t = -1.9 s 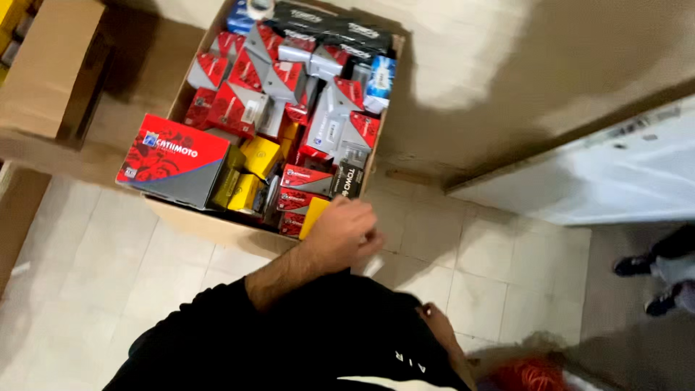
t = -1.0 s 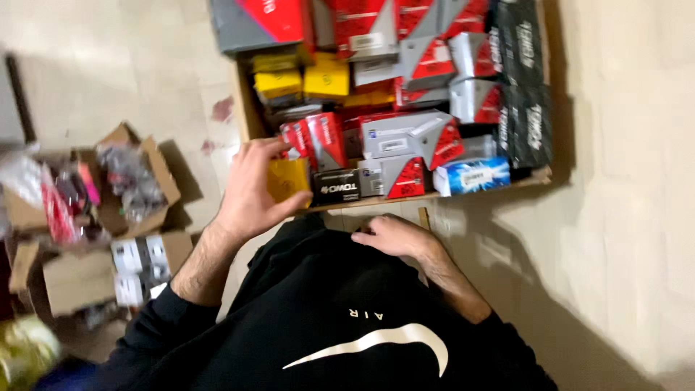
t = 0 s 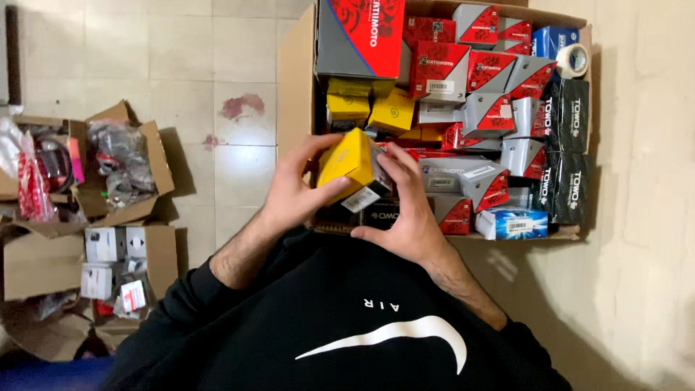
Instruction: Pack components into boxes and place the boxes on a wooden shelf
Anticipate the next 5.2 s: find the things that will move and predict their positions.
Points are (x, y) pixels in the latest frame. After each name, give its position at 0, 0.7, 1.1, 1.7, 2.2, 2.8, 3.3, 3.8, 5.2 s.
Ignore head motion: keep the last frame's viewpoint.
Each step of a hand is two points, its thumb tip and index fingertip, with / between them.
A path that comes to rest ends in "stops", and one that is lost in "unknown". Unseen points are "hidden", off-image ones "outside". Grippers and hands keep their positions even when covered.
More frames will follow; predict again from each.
small yellow cardboard box: (354, 171) (374, 179) (382, 189) (432, 199) (427, 207) (389, 188) (382, 184) (377, 186) (365, 175)
left hand: (353, 186)/(345, 141) (350, 182)/(357, 151) (378, 214)/(377, 151) (451, 240)/(426, 161) (407, 203)/(409, 170) (372, 204)/(373, 166) (373, 199)/(373, 162) (380, 219)/(382, 155) (377, 206)/(355, 154)
right hand: (347, 233)/(380, 157) (362, 202)/(402, 153) (366, 222)/(388, 153) (430, 244)/(428, 168) (419, 249)/(427, 178) (379, 212)/(380, 170) (379, 206)/(387, 167) (385, 197)/(390, 165) (362, 189)/(365, 154)

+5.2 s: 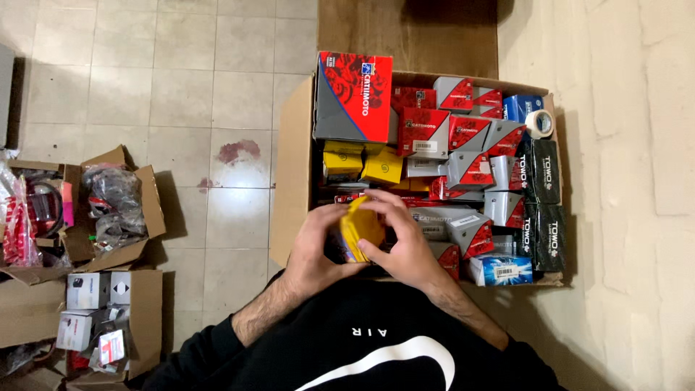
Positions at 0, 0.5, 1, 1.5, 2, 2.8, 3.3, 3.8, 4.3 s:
small yellow cardboard box: (359, 229) (363, 221) (368, 250) (374, 257) (362, 251) (342, 237) (338, 229) (342, 234) (339, 239)
left hand: (372, 259)/(351, 211) (344, 236)/(329, 216) (372, 299)/(366, 220) (353, 291)/(354, 232) (323, 216)/(306, 191) (304, 249)/(324, 199) (324, 255)/(323, 196) (345, 260)/(323, 199) (338, 264)/(321, 201)
right hand: (358, 243)/(360, 210) (370, 248)/(393, 197) (372, 250)/(358, 213) (373, 239)/(358, 225) (384, 279)/(374, 203) (360, 264)/(342, 226) (344, 261)/(368, 223) (345, 244)/(354, 219) (331, 257)/(348, 225)

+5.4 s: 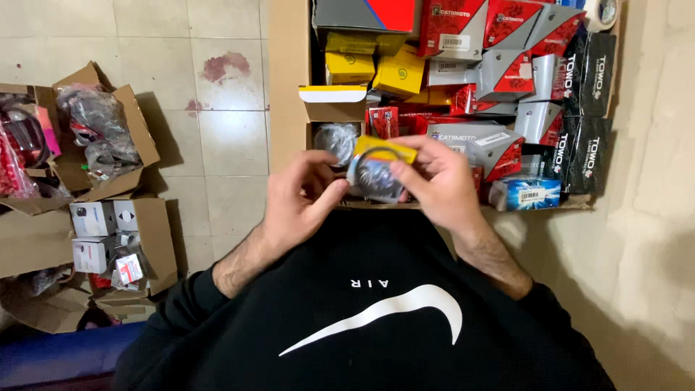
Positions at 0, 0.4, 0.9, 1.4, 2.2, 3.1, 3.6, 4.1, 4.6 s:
yellow packet of piston rings: (380, 169) (375, 183) (374, 191) (404, 182) (386, 195) stops
metal piston: (336, 142) (336, 142) (336, 142) (336, 142) (329, 149) (333, 193) (322, 191) (321, 178) (324, 167)
translucent plastic bag: (336, 142) (336, 142) (336, 142) (336, 142) (329, 149) (339, 185) (366, 176) (362, 172) (365, 192)
left hand: (349, 181)/(336, 153) (352, 183)/(351, 194) (352, 194)/(343, 204) (347, 181)/(342, 192) (327, 181)/(321, 130) (366, 212)/(343, 146) (330, 210)/(347, 158) (337, 199)/(326, 147) (324, 188)/(314, 146)
right hand: (393, 158)/(391, 135) (403, 160)/(399, 178) (380, 190)/(382, 167) (412, 185)/(410, 159) (338, 172)/(342, 161) (334, 216)/(352, 199) (417, 147)/(423, 143) (385, 165)/(411, 169) (383, 213)/(370, 198)

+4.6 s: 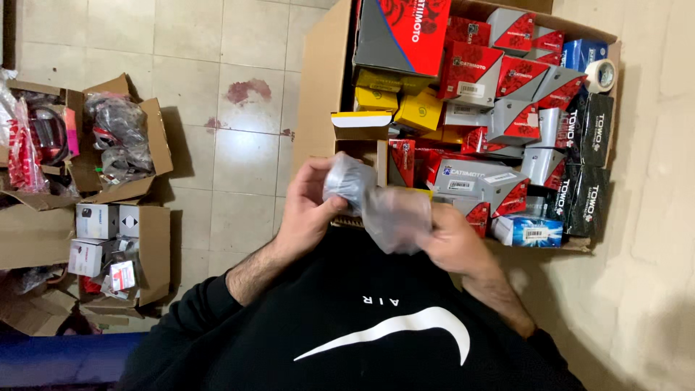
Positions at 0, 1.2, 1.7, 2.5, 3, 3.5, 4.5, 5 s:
metal piston: (347, 182) (373, 205) (408, 195) (368, 207) (367, 206) (371, 214) (370, 218) (352, 209)
translucent plastic bag: (382, 210) (394, 201) (340, 234) (357, 246) (349, 245) (353, 249) (349, 252) (338, 247)
steel piston pin in clear wrapper: hidden hidden hidden hidden (366, 205) (371, 214) (418, 229) (406, 238)
left hand: (348, 200)/(341, 162) (328, 184)/(336, 154) (338, 233)/(360, 218) (346, 193)/(380, 183) (336, 185)/(377, 184) (352, 196)/(384, 199) (347, 193)/(387, 196) (330, 180)/(390, 178)
right hand: (397, 232)/(387, 215) (409, 213)/(410, 178) (406, 215)/(411, 211) (370, 202)/(376, 202) (409, 191)/(405, 182) (383, 203)/(386, 208) (417, 214)/(422, 215) (407, 227)/(407, 225)

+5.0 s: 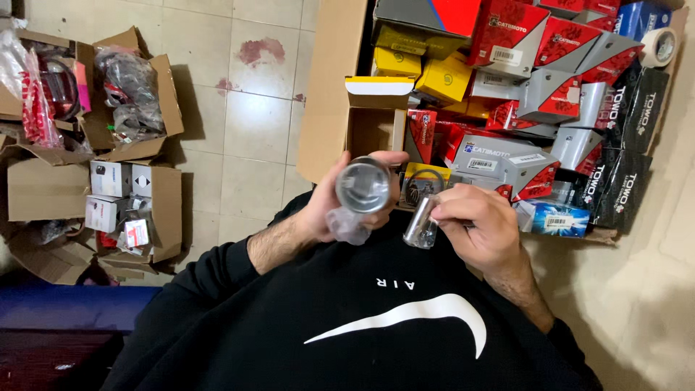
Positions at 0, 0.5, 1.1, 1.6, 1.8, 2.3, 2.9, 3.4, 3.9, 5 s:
metal piston: (364, 186) (391, 198) (388, 199) (380, 190) (381, 194) (386, 197) (382, 191) stops
translucent plastic bag: (347, 225) (376, 250) (370, 240) (353, 229) (354, 229) (359, 231) (362, 228) (367, 225) stops
steel piston pin in clear wrapper: (421, 222) (418, 198) (397, 204) (379, 190) (383, 194) (383, 193) (384, 191) (386, 184) (389, 185) hidden
left hand: (343, 153)/(408, 154) (403, 229)/(411, 165) (382, 217)/(408, 171) (347, 163)/(404, 166) (356, 169)/(408, 167) (362, 175)/(413, 174) (360, 176)/(406, 166) (358, 179)/(395, 152) (363, 185)/(394, 154) (371, 181)/(396, 156)
right hand: (424, 210)/(423, 208) (418, 188)/(420, 188) (404, 194)/(396, 193) (439, 190)/(408, 181) (395, 195)/(403, 199) (389, 198)/(380, 202) (378, 216)/(382, 194) (391, 200)/(382, 186) (385, 200)/(386, 200) (378, 193)/(397, 190)

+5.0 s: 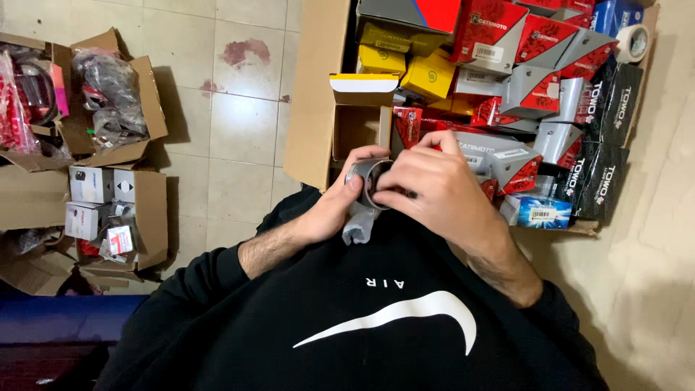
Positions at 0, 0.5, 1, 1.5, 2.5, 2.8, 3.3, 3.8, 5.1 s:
metal piston: (370, 182) (365, 156) (361, 178) (367, 185) (389, 192) (391, 190) (378, 169) (403, 165) (427, 135)
translucent plastic bag: (359, 224) (370, 214) (417, 217) (437, 152) (413, 135) (434, 138) (418, 129) (428, 114) (427, 125)
steel piston pin in clear wrapper: hidden (365, 157) (363, 178) (372, 186) (389, 191) (391, 189) hidden hidden hidden
left hand: (360, 177)/(384, 152) (331, 157)/(385, 159) (329, 184)/(378, 147) (356, 181)/(386, 164) (397, 203)/(412, 146) (396, 198)/(411, 151) (387, 172)/(381, 124) (394, 180)/(397, 124) (426, 156)/(424, 156)
right hand: (367, 188)/(386, 185) (348, 236)/(370, 201) (418, 225)/(429, 219) (462, 122)/(475, 117) (422, 152)/(416, 147) (410, 166)/(409, 150) (375, 212)/(378, 220) (387, 182)/(416, 167) (439, 146)/(450, 153)

